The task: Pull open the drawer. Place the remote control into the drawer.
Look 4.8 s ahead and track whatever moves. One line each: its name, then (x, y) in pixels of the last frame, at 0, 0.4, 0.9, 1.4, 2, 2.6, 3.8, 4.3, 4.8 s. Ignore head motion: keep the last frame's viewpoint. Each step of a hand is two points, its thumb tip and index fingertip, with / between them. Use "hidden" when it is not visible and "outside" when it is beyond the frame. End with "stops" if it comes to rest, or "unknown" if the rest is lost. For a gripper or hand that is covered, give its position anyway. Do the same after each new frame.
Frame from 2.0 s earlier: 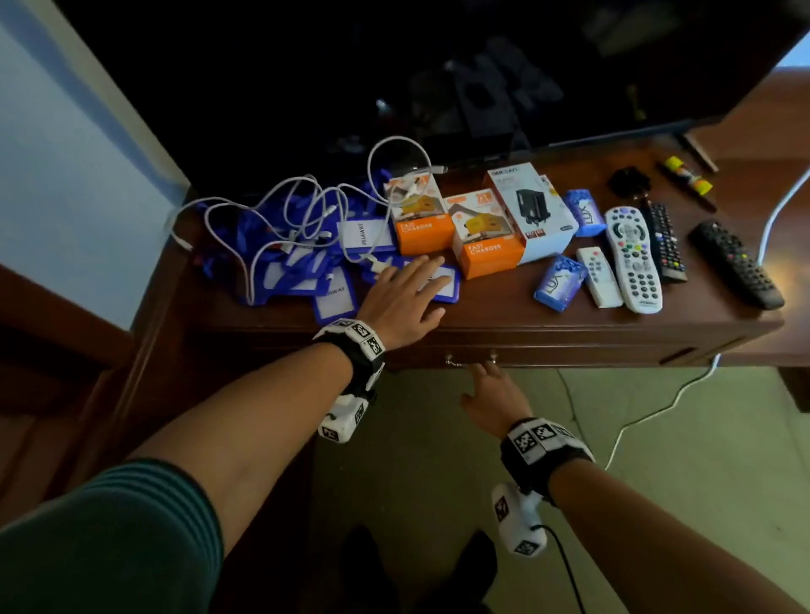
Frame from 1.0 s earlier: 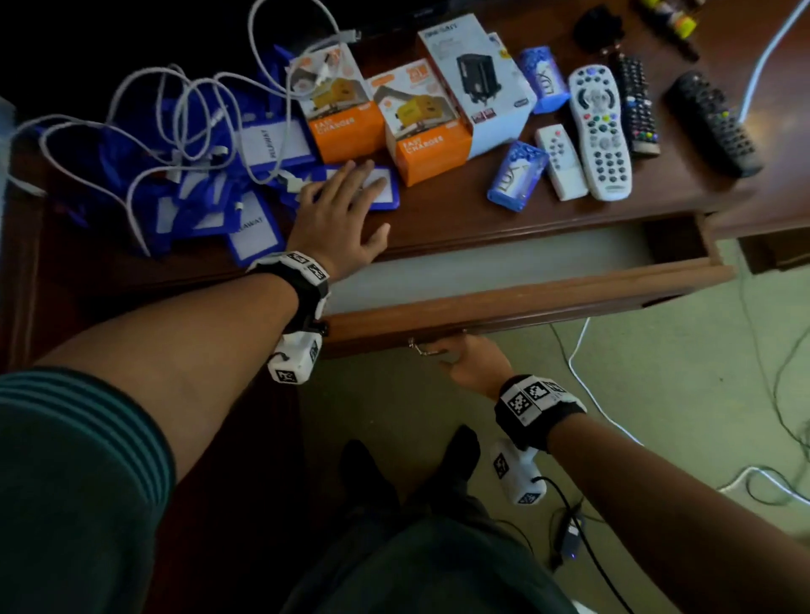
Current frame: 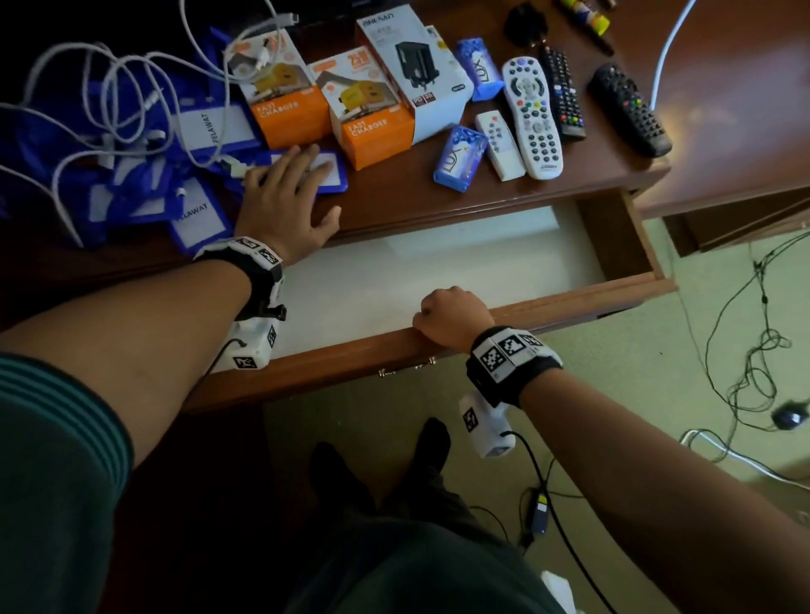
wooden drawer: (399, 297) (384, 357) (395, 361) stops
slim black remote: (563, 94) (563, 94) (563, 94) (563, 94) (563, 94) (586, 95) (603, 276) (570, 306) (587, 314)
rounded black remote: (629, 110) (629, 110) (629, 110) (629, 110) (644, 105) (663, 113) (636, 277) (607, 300) (626, 303)
left hand: (334, 210)/(323, 165) (334, 211)/(324, 167) (335, 210)/(324, 165) (436, 187)/(431, 164) (620, 137)/(616, 118) (616, 150)/(596, 111) (591, 314)/(548, 267) (558, 340)/(525, 306) (553, 329)/(529, 293)
right hand: (419, 315)/(431, 329) (437, 423)/(461, 434) (448, 425)/(461, 448) (545, 278)/(550, 294) (643, 152)/(639, 120) (652, 170)/(651, 143) (596, 278)/(588, 291) (570, 322)/(586, 307) (576, 326)/(553, 278)

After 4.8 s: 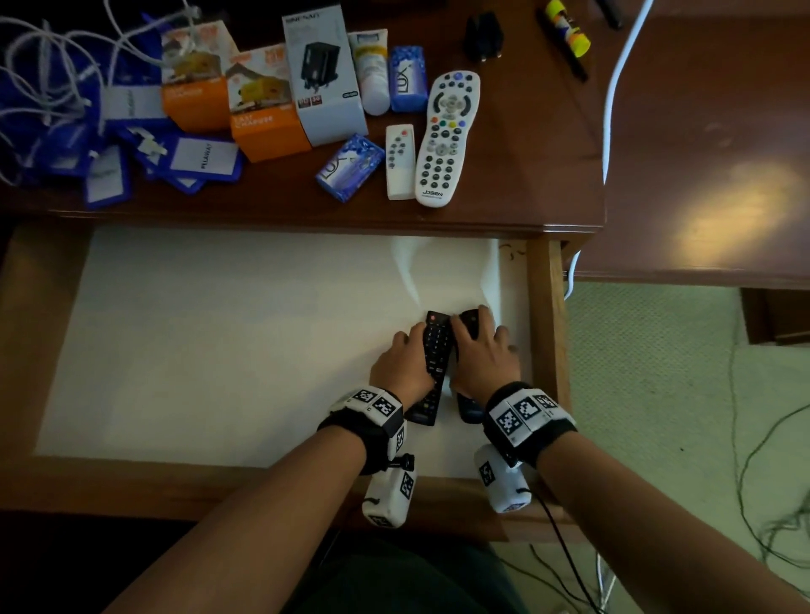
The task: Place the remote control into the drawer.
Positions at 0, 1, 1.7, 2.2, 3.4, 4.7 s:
slim black remote: (433, 365) (483, 420) (476, 416) stops
rounded black remote: (471, 365) (523, 429) (517, 408) stops
large white remote: (447, 138) (447, 138) (446, 136) (468, 177) (427, 367) (445, 404)
small white remote: (400, 161) (400, 161) (400, 155) (409, 189) (392, 368) (412, 439)
left hand: (433, 372)/(426, 327) (477, 430)/(462, 348) (409, 220)/(411, 160) (423, 219)/(411, 193) (405, 391)/(380, 346) (426, 427)/(413, 396)
right hand: (459, 377)/(454, 318) (491, 381)/(493, 371) (426, 198)/(427, 159) (453, 216)/(473, 201) (416, 383)/(436, 366) (461, 382)/(469, 361)

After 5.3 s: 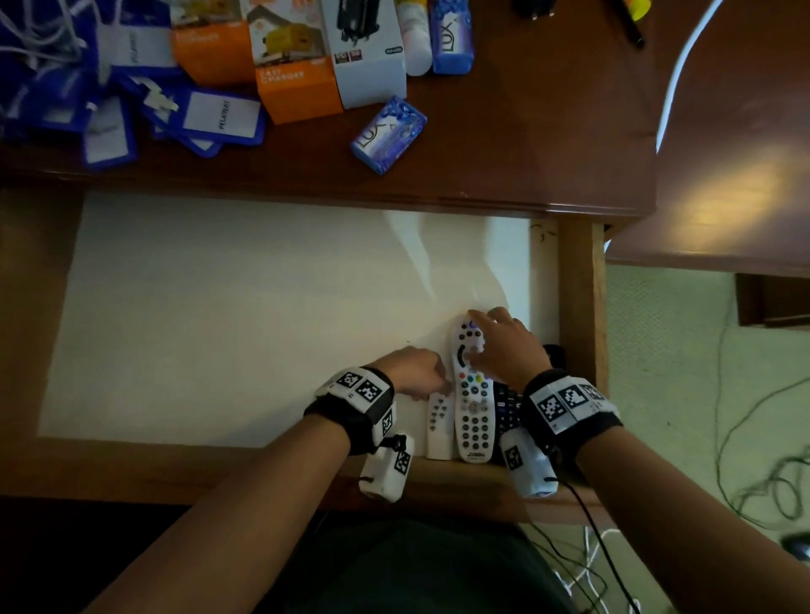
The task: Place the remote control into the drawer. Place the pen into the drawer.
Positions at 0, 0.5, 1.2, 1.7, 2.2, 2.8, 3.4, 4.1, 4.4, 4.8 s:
black plug adapter: (534, 6) (534, 6) outside (534, 46) (511, 182) (476, 271) (488, 259) (505, 263) (533, 264) (538, 270)
black pen and yellow glue stick: (632, 13) (632, 13) outside (592, 35) (571, 177) (530, 277) (528, 257) (548, 273) stops
left hand: (455, 388)/(437, 396) (472, 242)/(470, 244) (556, 28)/outside (549, 84)/(553, 49) (504, 213)/(533, 182) (476, 290)/(490, 269) (493, 279)/(494, 239) (507, 279)/(508, 243) (532, 278)/(540, 241) (537, 287)/(545, 249)
right hand: (470, 352)/(470, 314) (522, 256)/(528, 256) (577, 28)/outside (592, 47)/(579, 38) (571, 205)/(564, 186) (530, 304)/(520, 289) (523, 296)/(524, 264) (561, 278)/(573, 254) (598, 286)/(593, 270) (590, 289)/(606, 259)

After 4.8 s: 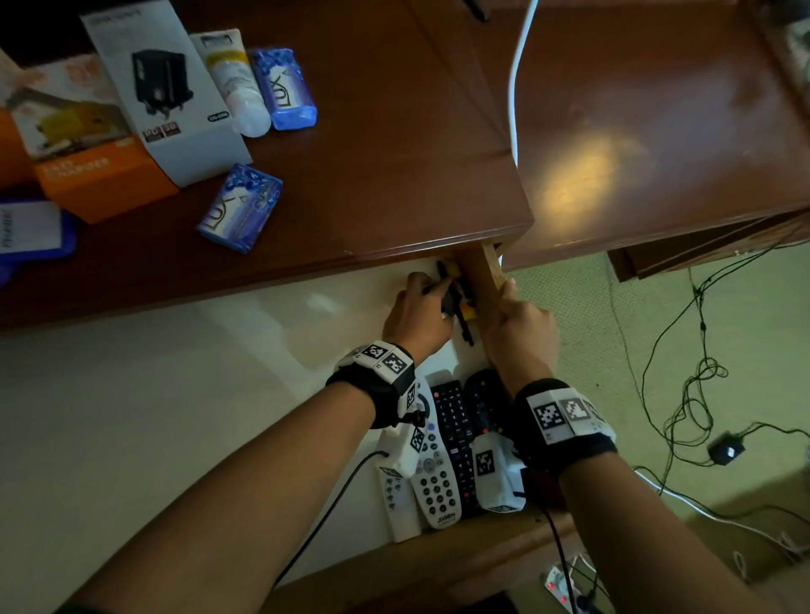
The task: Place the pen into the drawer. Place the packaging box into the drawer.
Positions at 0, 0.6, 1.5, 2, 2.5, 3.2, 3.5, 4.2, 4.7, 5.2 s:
blue Lux soap bar: (240, 208) (240, 208) (240, 208) (240, 208) (260, 194) (300, 337) (321, 404) (353, 475) (360, 516) (367, 519)
blue Lux soap bar: (283, 89) (283, 89) (283, 89) (283, 89) (286, 90) (350, 174) (373, 330) (330, 399) (341, 443) (345, 446)
left hand: (452, 317)/(447, 276) (463, 319)/(464, 289) (465, 319)/(442, 285) (328, 273)/(322, 251) (267, 224)/(243, 168) (314, 352)/(276, 303) (334, 424)/(299, 379) (356, 506)/(325, 460) (349, 511)/(325, 497) (368, 504)/(347, 504)
right hand: (501, 310)/(506, 275) (487, 318)/(510, 275) (497, 325)/(511, 274) (423, 270)/(420, 253) (288, 135)/(271, 69) (341, 217)/(359, 147) (362, 375)/(360, 311) (321, 430)/(328, 381) (335, 456)/(339, 420) (344, 449)/(345, 420)

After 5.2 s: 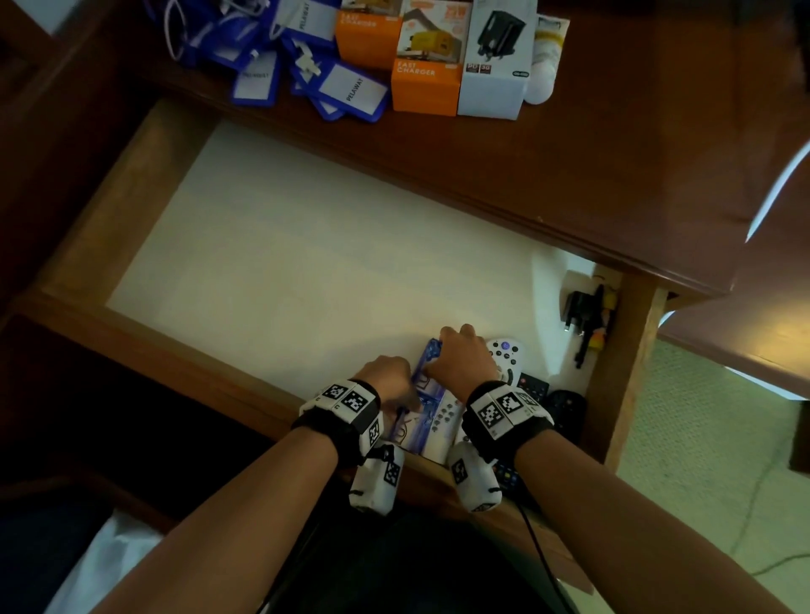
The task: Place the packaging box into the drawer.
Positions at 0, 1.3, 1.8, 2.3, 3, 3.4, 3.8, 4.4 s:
white and yellow tube: (545, 58) (545, 54) (578, 179) (614, 281) (546, 345) (437, 325) (379, 337) (371, 359)
white charger box: (497, 51) (499, 42) (510, 92) (514, 93) (490, 256) (390, 294) (362, 302) (362, 311)
left hand: (421, 410)/(405, 400) (495, 132)/(511, 67) (541, 144)/(508, 128) (574, 130)/(528, 96) (488, 319)/(476, 249) (384, 334)/(371, 270) (354, 358)/(364, 279) (355, 368)/(382, 283)
right hand: (431, 363)/(443, 346) (517, 106)/(529, 65) (571, 234)/(589, 203) (579, 319)/(630, 274) (533, 367)/(547, 347) (422, 345)/(455, 318) (357, 356)/(396, 305) (416, 375)/(435, 335)

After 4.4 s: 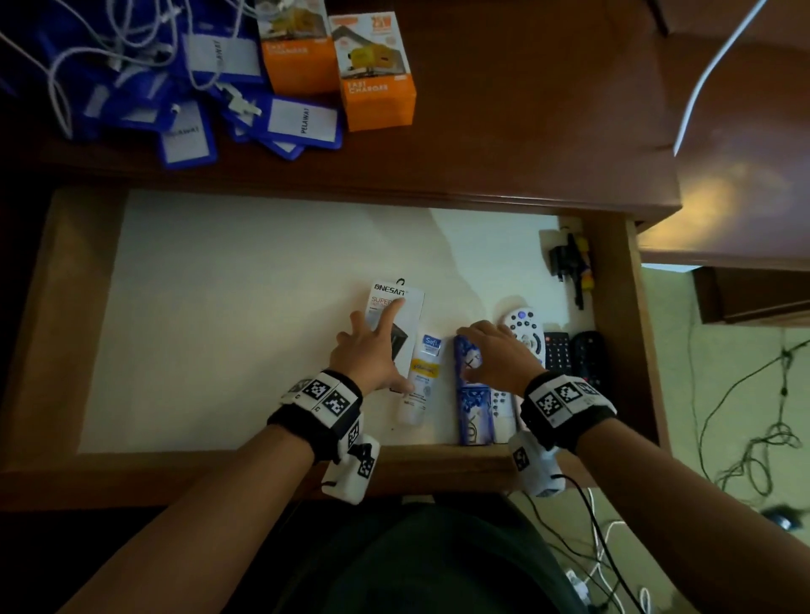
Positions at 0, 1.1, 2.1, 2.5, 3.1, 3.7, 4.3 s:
white and yellow tube: (421, 377) (446, 397) stops
white charger box: (391, 335) (402, 388) (396, 395) (399, 395) (393, 391) stops
orange charger box: (373, 70) (373, 70) (373, 70) (373, 70) (373, 70) (371, 68) (438, 137)
orange charger box: (297, 43) (297, 43) (297, 43) (297, 43) (297, 43) (296, 30) (347, 50)
left hand: (410, 391)/(399, 301) (414, 435)/(407, 355) (393, 411)/(396, 326) (397, 413)/(398, 329) (400, 393)/(388, 307) (311, 105)/(306, 36) (384, 89)/(359, 44)
right hand: (463, 373)/(460, 330) (439, 382)/(429, 345) (428, 308)/(423, 300) (443, 356)/(437, 351) (433, 311)/(423, 306) (354, 135)/(365, 66) (411, 152)/(462, 132)

